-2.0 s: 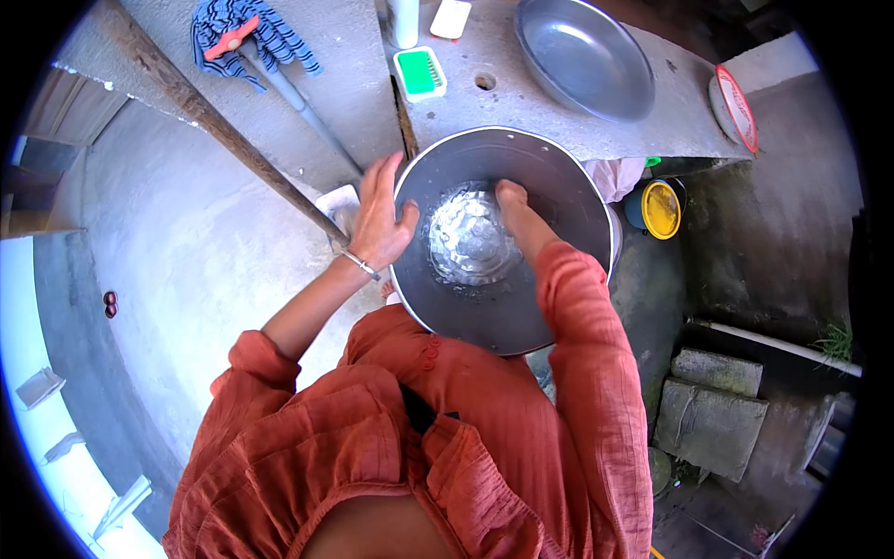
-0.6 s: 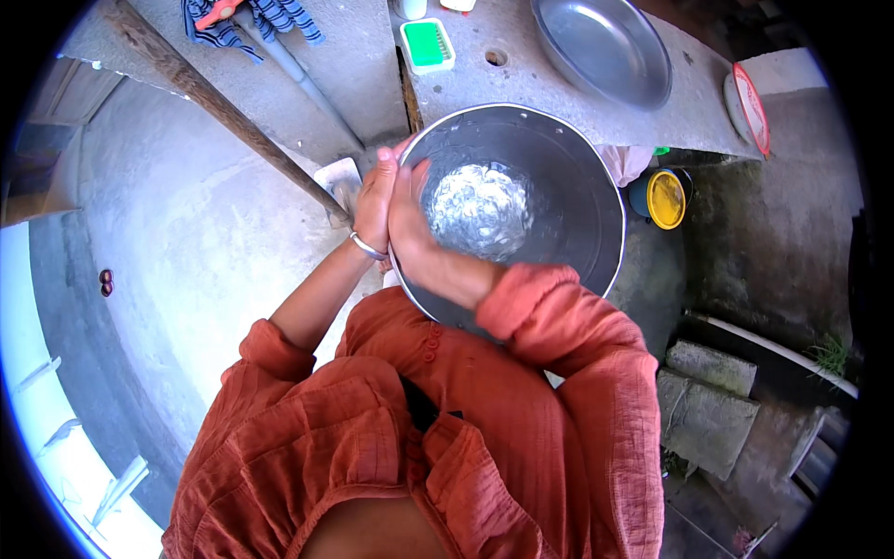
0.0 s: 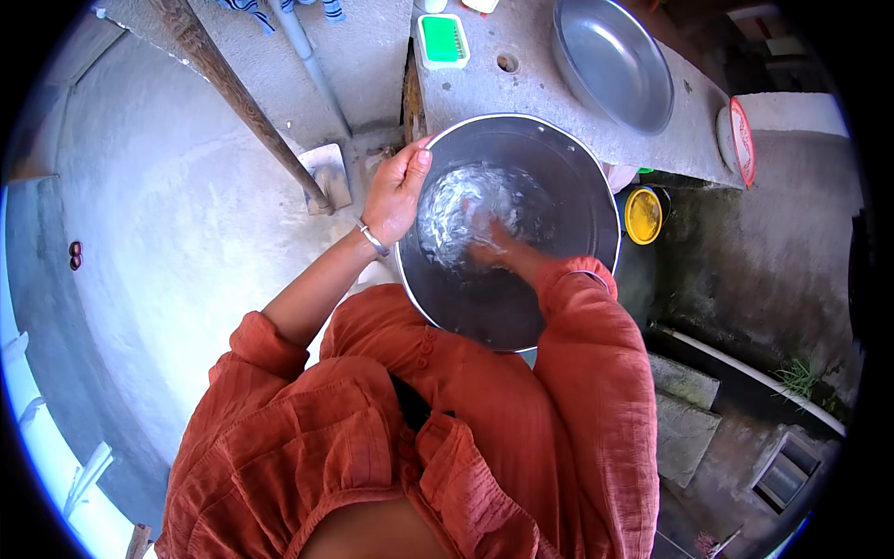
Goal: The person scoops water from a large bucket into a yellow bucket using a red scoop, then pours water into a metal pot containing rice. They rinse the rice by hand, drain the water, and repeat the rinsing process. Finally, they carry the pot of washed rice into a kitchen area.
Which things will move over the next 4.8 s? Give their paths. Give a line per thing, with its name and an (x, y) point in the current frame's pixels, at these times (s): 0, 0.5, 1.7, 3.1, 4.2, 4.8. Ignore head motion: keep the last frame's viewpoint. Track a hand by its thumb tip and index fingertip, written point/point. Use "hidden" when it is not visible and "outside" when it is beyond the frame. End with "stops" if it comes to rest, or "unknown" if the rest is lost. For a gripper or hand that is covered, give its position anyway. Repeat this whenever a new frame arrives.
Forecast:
large metal bucket: (506, 232) (510, 234) (506, 231) (601, 287) (628, 459) (542, 441)
left hand: (429, 152)/(437, 142) (437, 162)/(441, 140) (422, 152)/(437, 140) (442, 216)/(424, 208) (632, 471)/(648, 461) (531, 472)/(557, 474)
right hand: (474, 232)/(465, 205) (537, 284)/(541, 245) (495, 241)/(498, 235) (560, 322)/(565, 330) (585, 495)/(586, 489) (493, 452)/(505, 435)

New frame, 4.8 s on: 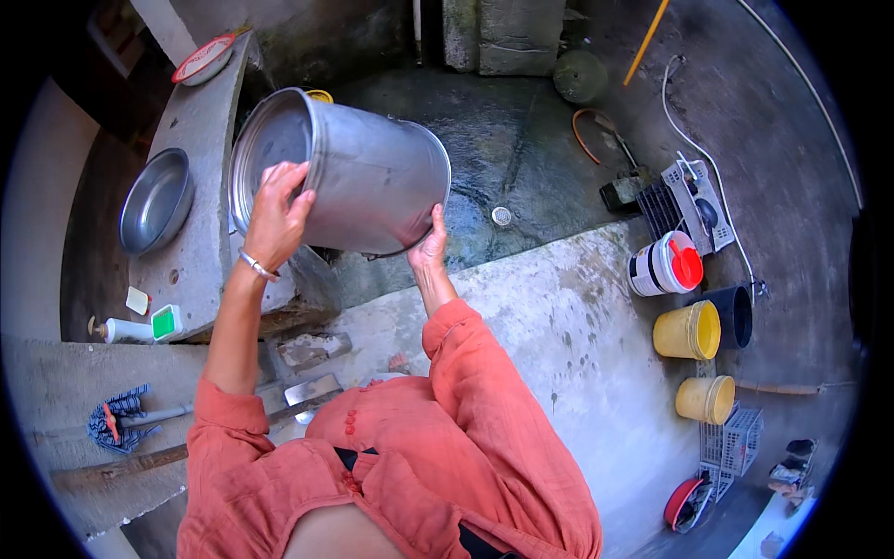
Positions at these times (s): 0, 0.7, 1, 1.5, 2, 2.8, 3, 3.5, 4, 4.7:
large metal bucket: (349, 176) (425, 349) (365, 470) outside outside outside (214, 546) (155, 480) (120, 404) (112, 305)
left hand: (307, 195)/(306, 167) (359, 442)/(345, 409) (363, 518)/(330, 497) outside outside outside (227, 558)/(230, 553) (161, 498)/(169, 498) (121, 421)/(128, 422) (106, 323)/(112, 328)
right hand: (441, 206)/(424, 198) (440, 420)/(448, 422) (415, 508)/(414, 512) outside (369, 440)/(374, 442) (191, 468)/(195, 464) (179, 452)/(182, 450) (168, 409)/(171, 409) (155, 371)/(159, 373) (161, 255)/(163, 257)

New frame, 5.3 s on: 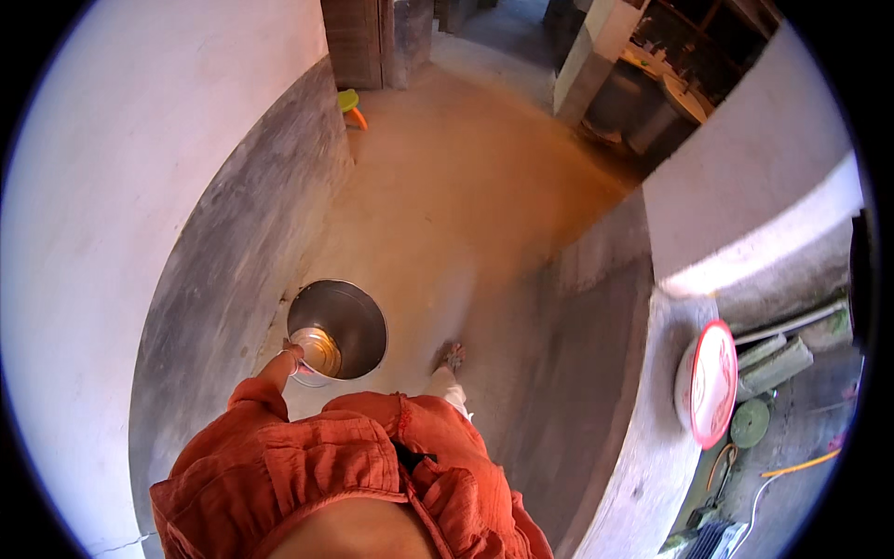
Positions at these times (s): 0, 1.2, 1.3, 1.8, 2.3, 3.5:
large metal bucket: (335, 333) (401, 104) (409, 92) (450, 45) (487, 24) (552, 31)
left hand: (303, 347)/(292, 344) (382, 104)/(378, 112) (393, 92)/(388, 99) (442, 51)/(436, 52) (476, 22)/(470, 20) (529, 7)/(527, 10)
right hand: (480, 468)/(477, 468) (525, 182)/(525, 187) (532, 165)/(533, 169) (525, 74)/(524, 75) (531, 81)/(531, 83) (546, 33)/(545, 33)

